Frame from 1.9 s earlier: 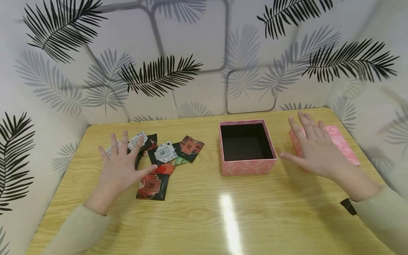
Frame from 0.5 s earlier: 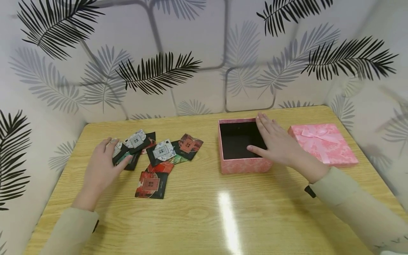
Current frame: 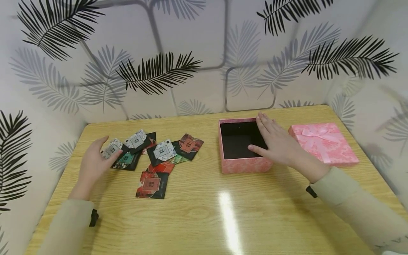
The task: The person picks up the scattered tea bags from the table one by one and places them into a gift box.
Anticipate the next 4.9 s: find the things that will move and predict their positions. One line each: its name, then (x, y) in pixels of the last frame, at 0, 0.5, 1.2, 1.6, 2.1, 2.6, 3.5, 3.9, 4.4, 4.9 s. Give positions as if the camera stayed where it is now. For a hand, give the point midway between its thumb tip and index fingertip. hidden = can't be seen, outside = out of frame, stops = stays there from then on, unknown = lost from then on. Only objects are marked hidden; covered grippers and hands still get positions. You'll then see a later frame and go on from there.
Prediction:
white and black tea bag packet: (115, 151) (115, 151) (115, 151) (115, 151) (113, 151) (112, 151) (111, 151) (116, 148) (128, 138) (151, 131)
left hand: (123, 142) (119, 141) (120, 146) (120, 146) (118, 146) (114, 146) (110, 144) (117, 138) (128, 127) (151, 119)

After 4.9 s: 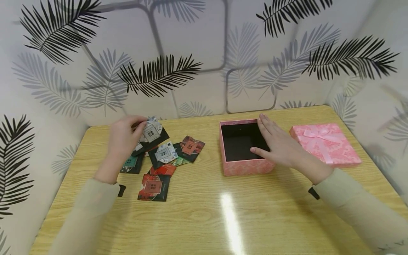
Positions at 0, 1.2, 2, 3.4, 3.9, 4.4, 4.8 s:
white and black tea bag packet: (152, 133) (215, 121) (240, 131) (237, 152) stops
left hand: (153, 122) (214, 109) (238, 120) (242, 136) (236, 131) (224, 127) (207, 125)

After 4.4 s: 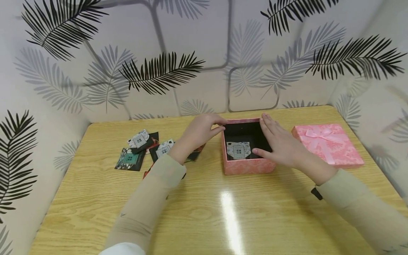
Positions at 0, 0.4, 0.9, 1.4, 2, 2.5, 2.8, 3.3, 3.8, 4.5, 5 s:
left hand: (225, 126) (208, 124) (187, 127) (168, 130) (153, 131) (144, 132) (139, 132) (139, 135) (143, 137) (143, 138) (140, 136)

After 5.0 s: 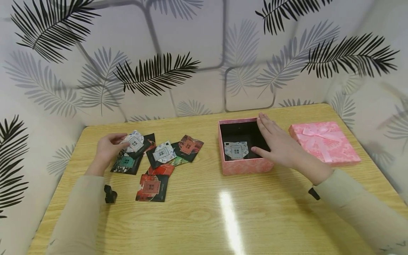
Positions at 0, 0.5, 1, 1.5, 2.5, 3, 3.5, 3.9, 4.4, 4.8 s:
white and black tea bag packet: (136, 144) (135, 143) (133, 141) (142, 136) (178, 135) (197, 126) (219, 121) (235, 123) (242, 137) (244, 144)
left hand: (136, 138) (133, 138) (130, 135) (139, 130) (171, 126) (189, 117) (209, 110) (225, 113) (235, 124) (240, 132)

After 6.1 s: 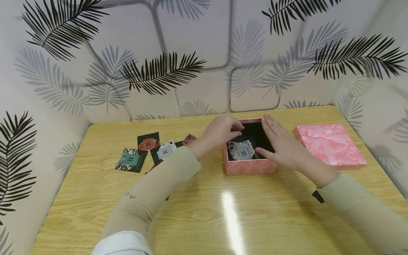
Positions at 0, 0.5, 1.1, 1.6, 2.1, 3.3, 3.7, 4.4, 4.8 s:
left hand: (241, 131) (230, 124) (208, 120) (184, 118) (161, 118) (140, 135) (140, 141) (140, 149) (142, 151)

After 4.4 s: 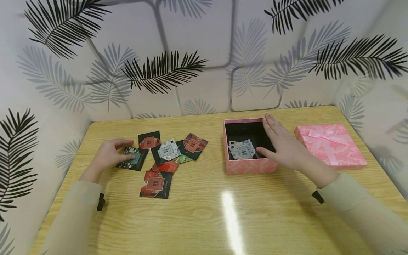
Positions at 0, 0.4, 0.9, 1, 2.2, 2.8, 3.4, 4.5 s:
teal and black tea bag packet: (132, 159) (132, 159) (131, 158) (130, 158) (126, 152) (141, 145) (164, 134) (218, 124)
left hand: (141, 148) (143, 149) (142, 150) (141, 149) (134, 138) (150, 130) (169, 121) (218, 113)

